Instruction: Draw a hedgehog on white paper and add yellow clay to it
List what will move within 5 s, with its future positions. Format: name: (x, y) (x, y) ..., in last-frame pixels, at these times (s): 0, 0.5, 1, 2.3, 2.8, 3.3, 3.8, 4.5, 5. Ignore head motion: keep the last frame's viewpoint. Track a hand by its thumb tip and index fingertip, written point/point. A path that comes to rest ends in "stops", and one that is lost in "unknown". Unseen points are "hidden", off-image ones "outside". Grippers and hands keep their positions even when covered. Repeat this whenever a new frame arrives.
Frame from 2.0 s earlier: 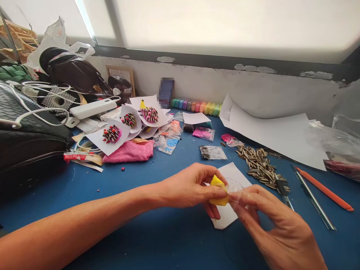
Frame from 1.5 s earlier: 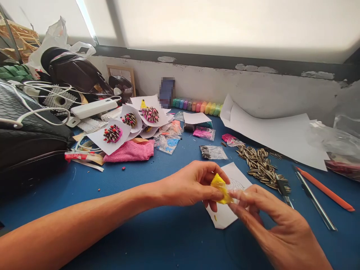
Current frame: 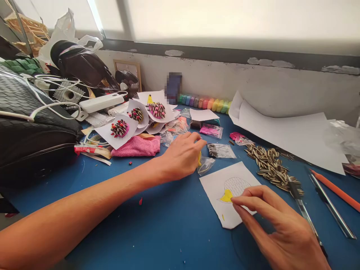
small clear bag of yellow clay: (203, 163) (194, 155) stops
small piece of yellow clay: (232, 200) (231, 198) (226, 194) stops
left hand: (195, 155)/(205, 150) (214, 189)/(214, 192) (214, 190)/(212, 194) (214, 188)/(211, 192) (213, 189)/(212, 193) (213, 189)/(210, 193) (213, 188)/(210, 193) (211, 189)/(210, 196) (210, 189)/(208, 196)
right hand: (237, 208)/(232, 203) (235, 201)/(232, 203) (231, 202)/(229, 205) (235, 221)/(226, 203) (229, 223)/(217, 201) (238, 221)/(224, 198) (238, 223)/(223, 207) (231, 223)/(213, 200) (237, 218)/(219, 197)

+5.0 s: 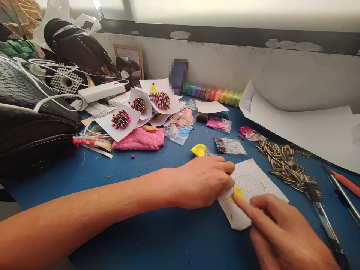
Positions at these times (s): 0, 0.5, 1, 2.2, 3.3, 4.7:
left hand: (219, 188)/(217, 195) (218, 186)/(216, 194) (218, 186)/(216, 194) (218, 186)/(217, 194) (221, 188)/(220, 192) (235, 212)/(247, 182)

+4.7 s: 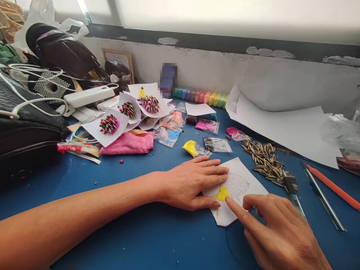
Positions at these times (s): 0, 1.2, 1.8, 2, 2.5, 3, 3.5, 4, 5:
right hand: (248, 214)/(229, 201) (247, 211)/(228, 203) (248, 208)/(229, 197) (248, 207)/(229, 200) (247, 207)/(232, 188) (233, 209)/(223, 188) (231, 206)/(220, 188) (240, 210)/(227, 190) (238, 216)/(225, 196)

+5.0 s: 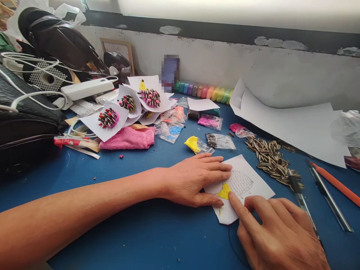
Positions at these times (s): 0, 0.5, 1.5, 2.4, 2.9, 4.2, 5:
small clear bag of yellow clay: (197, 146) (197, 146) (197, 146) (223, 180) (232, 202) (239, 195) (235, 198)
left hand: (223, 208)/(233, 177) (224, 208)/(234, 176) (226, 207)/(233, 181) (243, 180)/(228, 174) (263, 206)/(240, 201) (238, 203)/(245, 189) (242, 205)/(246, 197)
right hand: (242, 215)/(229, 195) (255, 215)/(237, 196) (263, 210)/(249, 205) (258, 204)/(250, 200) (255, 206)/(251, 212) (258, 209)/(253, 203) (247, 209)/(241, 196)

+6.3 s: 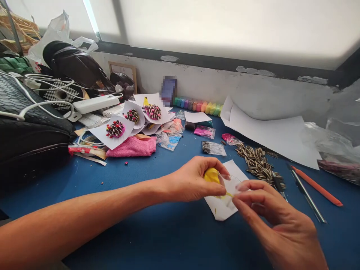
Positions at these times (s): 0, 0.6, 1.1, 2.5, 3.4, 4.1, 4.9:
small clear bag of yellow clay: (219, 181) (185, 194) stops
tiny pinch of yellow clay: (231, 196) (225, 194) (214, 194) hidden (213, 195) stops
left hand: (227, 191)/(227, 177) (199, 174)/(206, 176) (201, 185)/(208, 179) (201, 185)/(208, 178) (200, 184)/(210, 178) (200, 184)/(212, 179) (201, 184)/(213, 180)
right hand: (235, 199)/(235, 203) (229, 198)/(224, 194) (220, 196)/(216, 197) (229, 206)/(212, 195) (233, 208)/(217, 193) (227, 211)/(211, 195) (222, 208)/(210, 194)

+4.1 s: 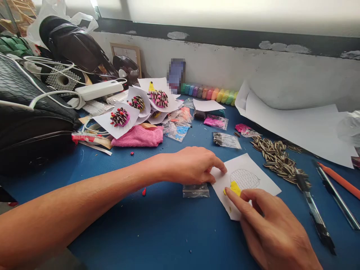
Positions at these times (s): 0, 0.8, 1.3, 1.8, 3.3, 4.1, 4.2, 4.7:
right hand: (244, 211)/(226, 192) (238, 208)/(224, 192) (251, 204)/(239, 196) (260, 201)/(246, 193) (259, 201)/(244, 194) (242, 209)/(228, 199) (244, 209)/(231, 201) (261, 197)/(249, 197)

